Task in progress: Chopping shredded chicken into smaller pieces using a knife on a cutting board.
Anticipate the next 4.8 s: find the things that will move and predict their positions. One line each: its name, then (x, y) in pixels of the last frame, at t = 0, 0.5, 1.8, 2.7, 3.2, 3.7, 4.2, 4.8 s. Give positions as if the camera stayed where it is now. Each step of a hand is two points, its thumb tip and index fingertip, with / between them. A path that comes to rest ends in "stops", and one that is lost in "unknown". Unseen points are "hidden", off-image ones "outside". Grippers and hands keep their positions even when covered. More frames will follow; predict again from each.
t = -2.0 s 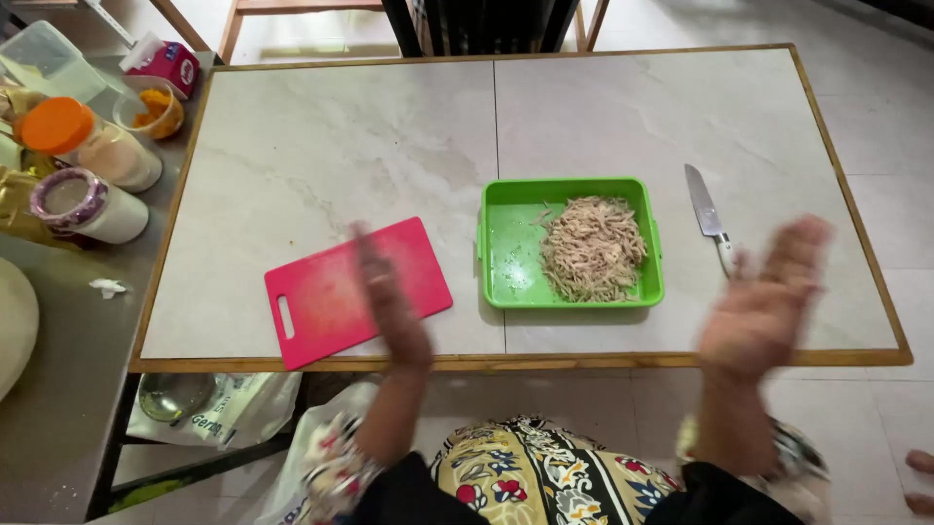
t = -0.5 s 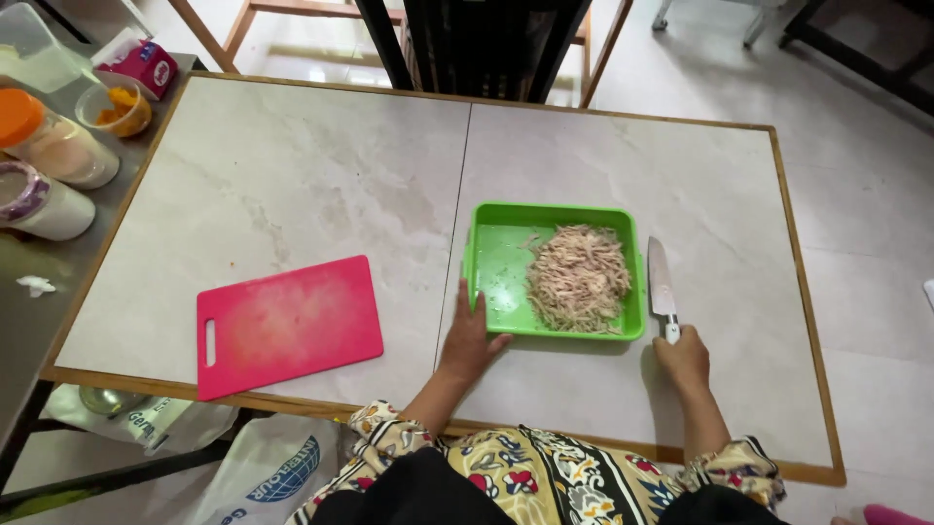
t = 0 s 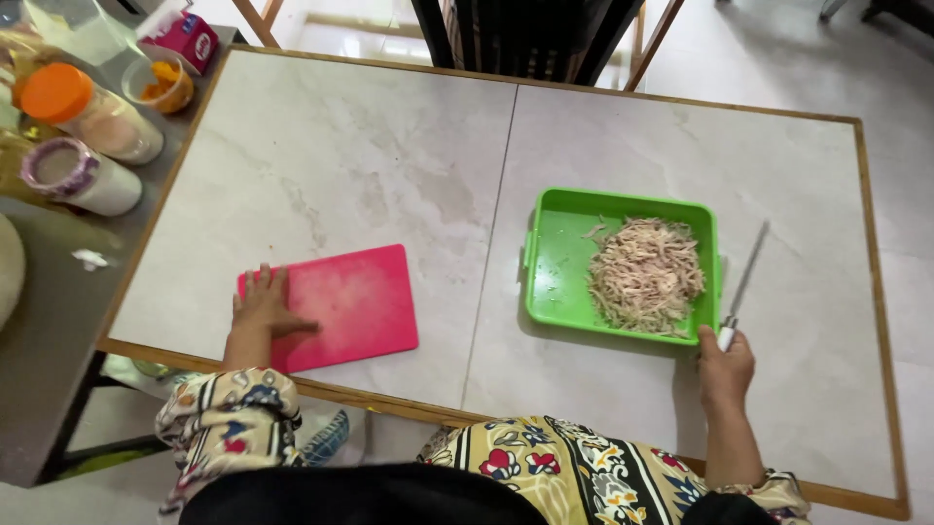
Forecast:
pink cutting board: (330, 308) (354, 284) (453, 268) (451, 272) stops
green plastic tray: (622, 267) (622, 266) (585, 280) (619, 280) (624, 280) (638, 275) stops
white-handled kitchen knife: (740, 292) (744, 292) (714, 284) (755, 292) (773, 303) (775, 301) (766, 281) (494, 287)
handful of shredded chicken: hidden hidden hidden hidden hidden (653, 281) (609, 268) (459, 269)
left hand: (321, 328)/(283, 268) (358, 302)/(293, 263) (450, 287)/(478, 229) (460, 259)/(473, 232) (633, 328)/(651, 266) (642, 292)/(659, 270) (606, 280)/(622, 252) (468, 316)/(454, 239)
right hand: (702, 330)/(710, 335) (697, 330)/(706, 325) (673, 332)/(682, 323) (708, 340)/(719, 333) (718, 345)/(727, 337) (728, 343)/(738, 337) (747, 331)/(737, 330) (493, 344)/(504, 301)

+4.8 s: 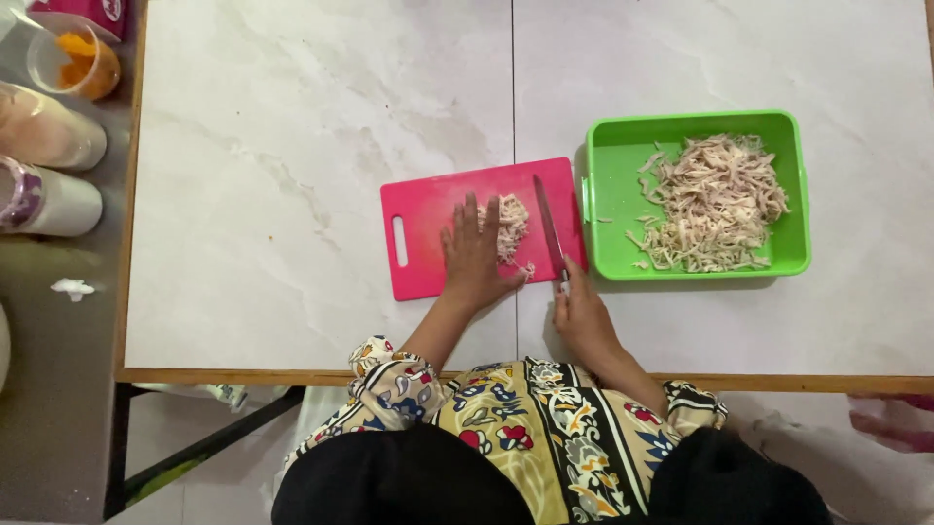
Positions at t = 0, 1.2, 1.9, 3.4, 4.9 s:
white-handled kitchen knife: (553, 245) (540, 225) (541, 230) (528, 241) (519, 240)
left hand: (524, 279)/(495, 196) (541, 251)/(506, 187) (534, 247)/(519, 213) (525, 236)/(515, 227) (514, 238)/(513, 230)
right hand: (559, 306)/(563, 257) (548, 277)/(545, 237) (549, 294)/(551, 243) (541, 300)/(539, 254) (533, 300)/(528, 255)

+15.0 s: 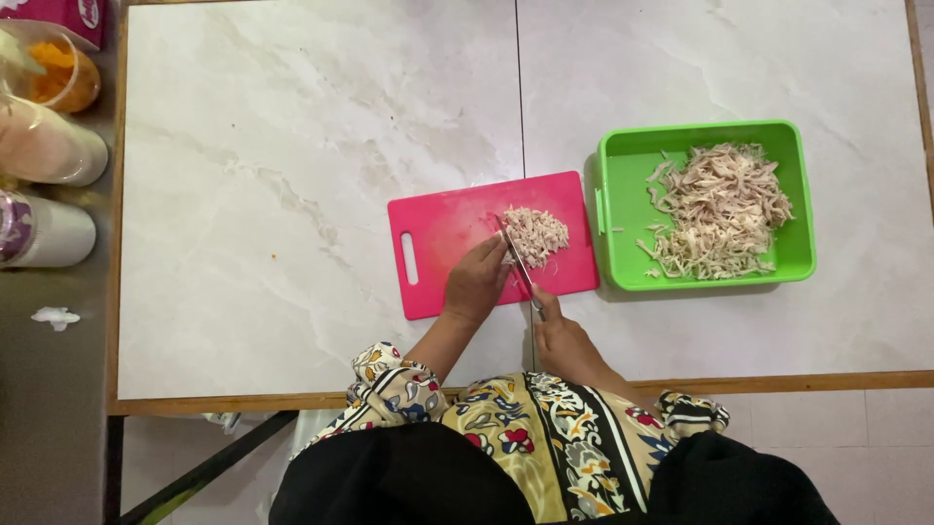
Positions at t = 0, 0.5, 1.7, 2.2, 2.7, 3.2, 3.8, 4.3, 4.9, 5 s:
white-handled kitchen knife: (524, 274) (520, 258) (523, 269) (517, 256) (525, 261) stops
right hand: (540, 328)/(532, 288) (532, 310)/(527, 270) (532, 310)/(537, 295) (524, 294)/(529, 276) (532, 299)/(533, 285) (532, 311)/(534, 295) (525, 294)/(531, 273) (532, 308)/(533, 297) stops

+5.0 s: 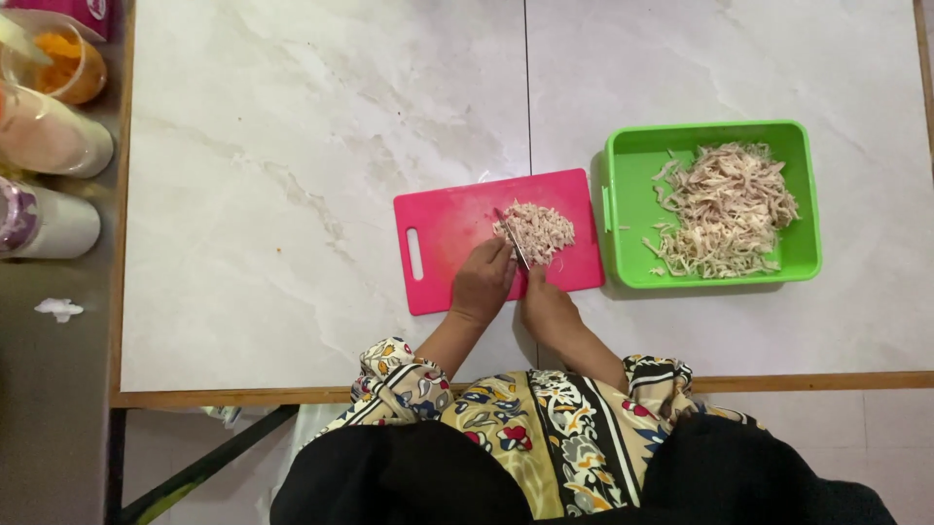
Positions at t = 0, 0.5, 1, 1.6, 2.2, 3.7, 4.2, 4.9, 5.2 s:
white-handled kitchen knife: (524, 261) (524, 261) (520, 270) (515, 262) (518, 268) (524, 282) (520, 271) (520, 282) (512, 272)
right hand: (532, 300)/(536, 278) (529, 301)/(534, 284) (532, 313)/(534, 295) (525, 301)/(528, 276) (526, 310)/(528, 287) (530, 320)/(533, 301) (530, 311)/(530, 293) (532, 322)/(535, 306) (527, 310)/(528, 290)

